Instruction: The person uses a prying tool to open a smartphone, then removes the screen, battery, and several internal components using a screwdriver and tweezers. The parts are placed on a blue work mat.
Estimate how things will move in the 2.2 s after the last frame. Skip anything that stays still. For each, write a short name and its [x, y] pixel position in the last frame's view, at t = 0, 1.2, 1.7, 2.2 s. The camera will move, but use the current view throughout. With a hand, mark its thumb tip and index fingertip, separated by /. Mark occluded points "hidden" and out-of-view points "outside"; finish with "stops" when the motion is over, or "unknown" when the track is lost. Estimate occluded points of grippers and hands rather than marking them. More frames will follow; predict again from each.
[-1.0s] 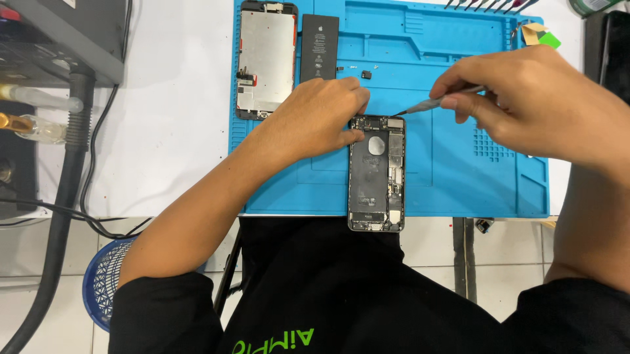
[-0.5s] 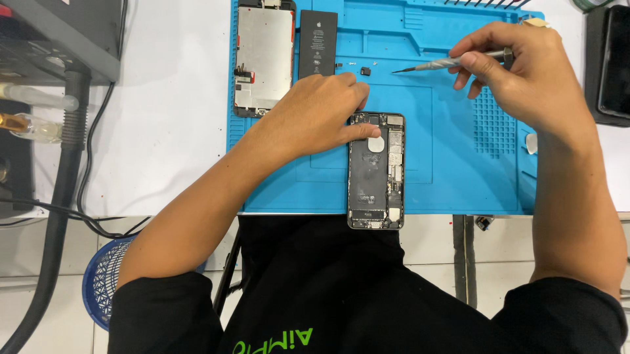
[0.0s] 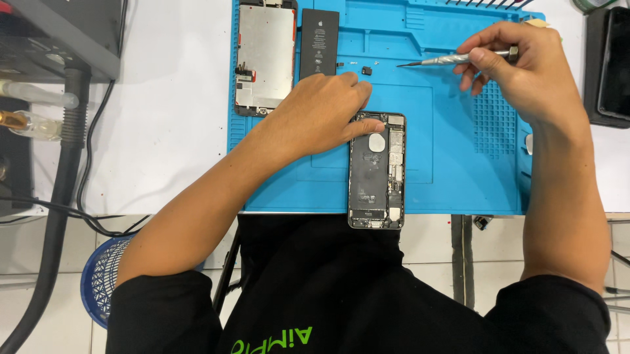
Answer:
silver precision screwdriver: [459, 59] [460, 64] [517, 38] [466, 118]
left hand: [383, 127]/[349, 109] [374, 81]/[391, 62] [373, 78]/[390, 61] [389, 109]/[392, 104]
right hand: [470, 53]/[462, 58] [469, 61]/[462, 61] [535, 33]/[529, 28] [481, 130]/[479, 123]

